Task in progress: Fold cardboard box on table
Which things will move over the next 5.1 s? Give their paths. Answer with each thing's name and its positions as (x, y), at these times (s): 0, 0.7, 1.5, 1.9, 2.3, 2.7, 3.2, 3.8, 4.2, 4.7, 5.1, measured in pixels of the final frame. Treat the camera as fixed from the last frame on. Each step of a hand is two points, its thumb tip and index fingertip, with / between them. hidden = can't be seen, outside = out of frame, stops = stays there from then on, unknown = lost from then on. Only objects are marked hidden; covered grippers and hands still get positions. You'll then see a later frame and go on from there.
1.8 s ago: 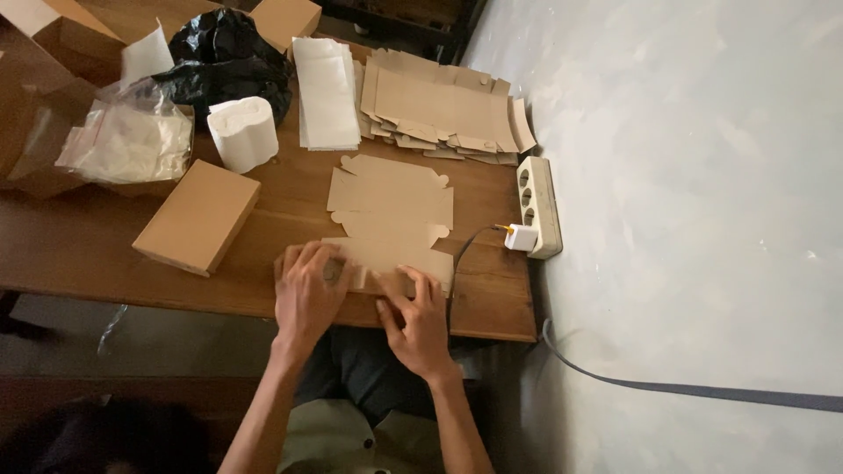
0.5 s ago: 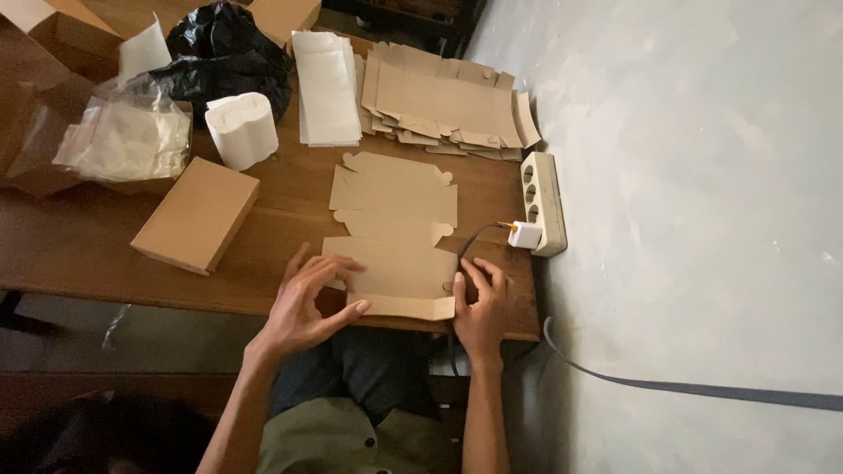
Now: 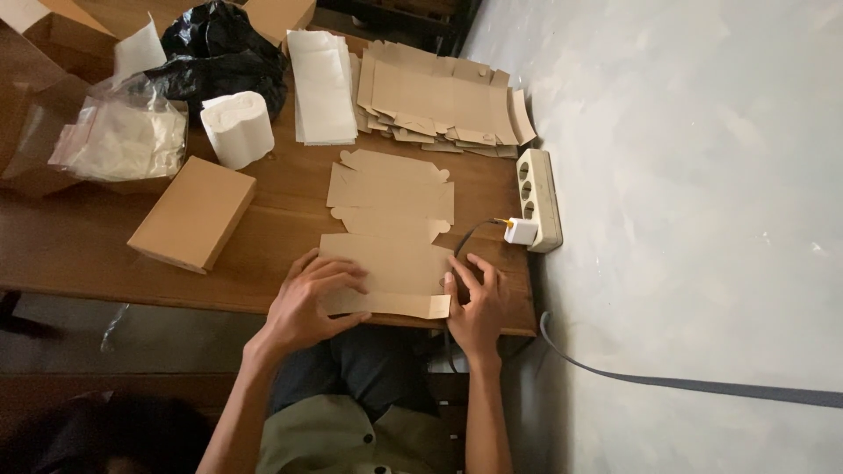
flat die-cut brown cardboard box blank: (389, 234) (373, 248) stops
left hand: (366, 320)/(363, 294) (358, 338)/(355, 317) (357, 338)/(351, 320) (360, 344)/(352, 324) (385, 306)/(379, 281) (395, 298)/(403, 260) (404, 301)/(403, 262) stops
right hand: (448, 275)/(448, 260) (444, 283)/(446, 264) (428, 287)/(445, 273) (434, 278)/(433, 272) (414, 290)/(410, 275) (416, 294)/(428, 257) (414, 279)/(458, 236) (412, 257)/(472, 225) (405, 295)/(460, 226) (409, 276)/(470, 225) (413, 261)/(476, 225)

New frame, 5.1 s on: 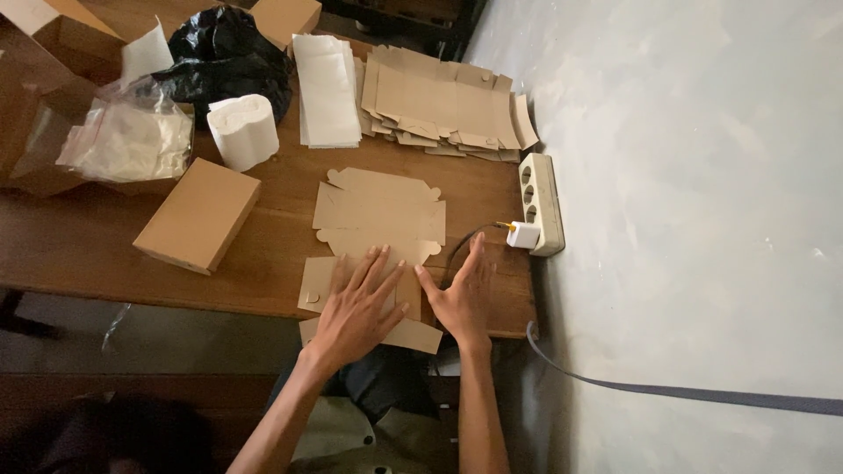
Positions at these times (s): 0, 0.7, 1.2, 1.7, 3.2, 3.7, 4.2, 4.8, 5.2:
right hand: (417, 267)/(480, 231) (406, 310)/(468, 235) (413, 289)/(468, 235) (415, 258)/(471, 228) (412, 322)/(463, 239) (413, 311)/(462, 240) (418, 279)/(466, 237) (416, 261)/(467, 228) (416, 265)/(463, 225)

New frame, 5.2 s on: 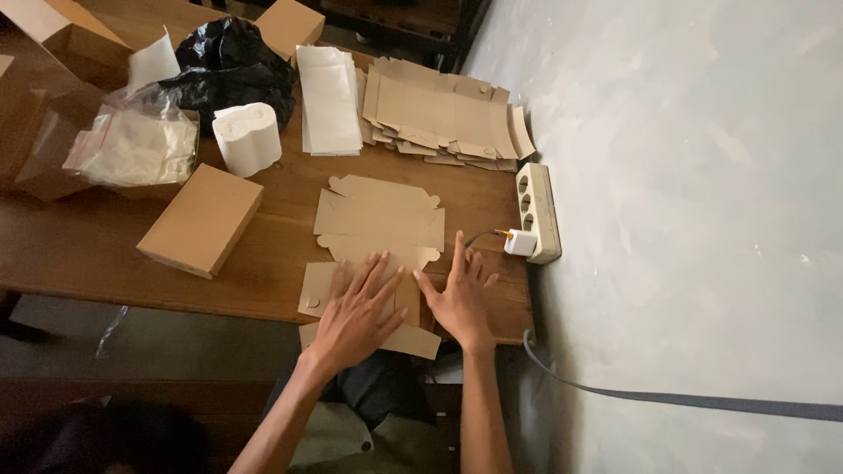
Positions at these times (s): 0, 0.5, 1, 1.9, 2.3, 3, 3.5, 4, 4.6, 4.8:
right hand: (414, 271)/(461, 233) (407, 309)/(463, 237) (406, 329)/(458, 249) (415, 264)/(466, 236) (413, 272)/(461, 237) (404, 319)/(458, 244) (409, 301)/(460, 244) (414, 272)/(467, 239) (414, 270)/(465, 237) (411, 285)/(463, 239)

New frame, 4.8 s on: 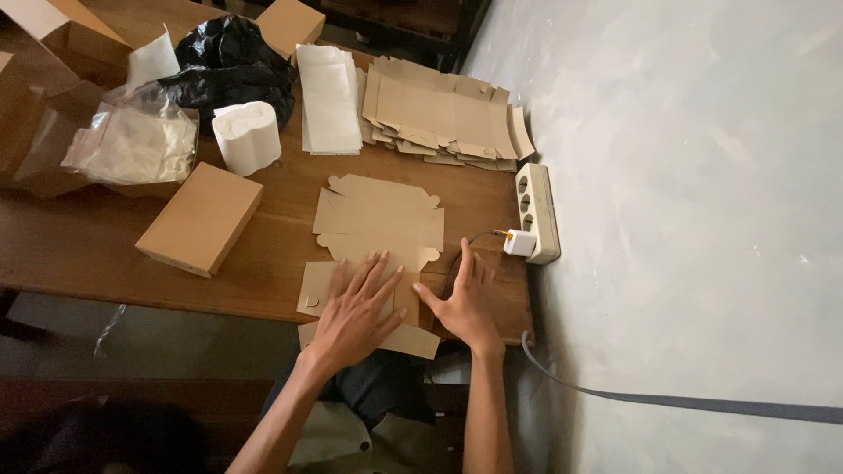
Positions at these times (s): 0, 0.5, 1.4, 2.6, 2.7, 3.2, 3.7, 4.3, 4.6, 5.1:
left hand: (405, 312)/(403, 271) (407, 312)/(403, 272) (333, 321)/(294, 263) (338, 287)/(335, 260) (333, 280)/(330, 250) (336, 288)/(331, 250) (332, 314)/(328, 273) (333, 290)/(326, 251) (337, 269)/(331, 234) (335, 264)/(331, 235)
right hand: (412, 284)/(464, 239) (405, 318)/(458, 247) (409, 290)/(440, 255) (360, 314)/(352, 281) stops

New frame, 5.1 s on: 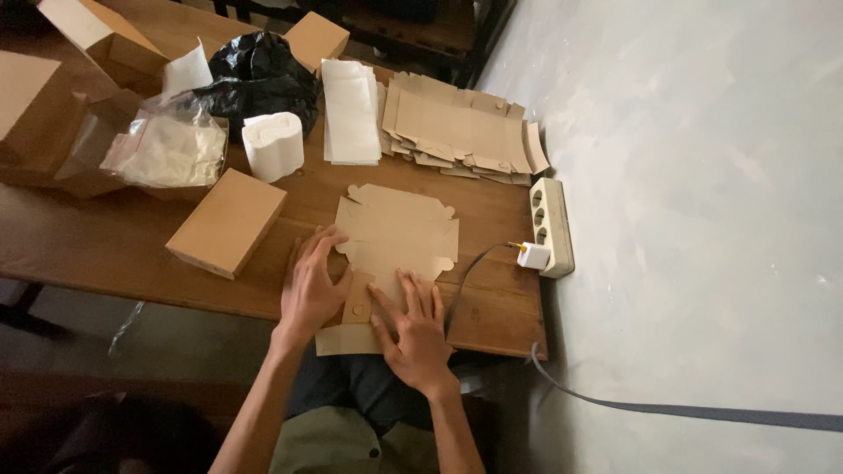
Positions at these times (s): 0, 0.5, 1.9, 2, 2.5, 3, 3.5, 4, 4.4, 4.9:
left hand: (349, 269)/(346, 241) (352, 293)/(357, 247) (345, 288)/(350, 246) (345, 287)/(348, 245) (350, 294)/(354, 248) (348, 298)/(357, 247) (347, 303)/(359, 251) (349, 279)/(349, 248) (350, 291)/(357, 248) (352, 304)/(360, 249)

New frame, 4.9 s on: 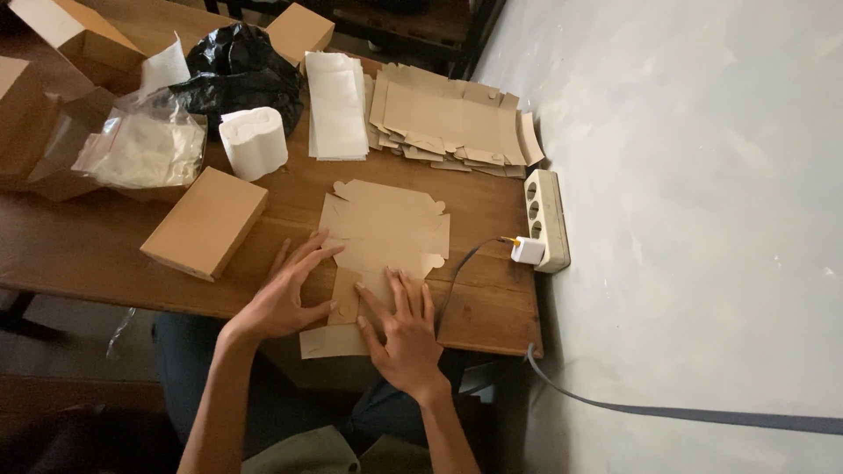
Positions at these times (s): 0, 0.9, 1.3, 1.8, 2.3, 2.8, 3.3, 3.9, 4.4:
flat die-cut brown cardboard box blank: (379, 271) (380, 272) (381, 272) (382, 271) (381, 272) (381, 271) (380, 280) (374, 267) (361, 286)
left hand: (337, 305)/(344, 248) (335, 292)/(343, 252) (334, 305)/(347, 254) (335, 274)/(340, 251) (335, 293)/(345, 256) (340, 298)/(345, 254) (333, 311)/(338, 287) (312, 281)/(302, 281) (307, 271)/(296, 255)
right hand: (360, 318)/(357, 285) (360, 319)/(357, 284) (361, 318)/(357, 284) (362, 318)/(357, 284) (362, 318)/(357, 286) (365, 320)/(370, 284) (441, 322)/(402, 299) (432, 308)/(433, 300) (422, 269)/(421, 266)

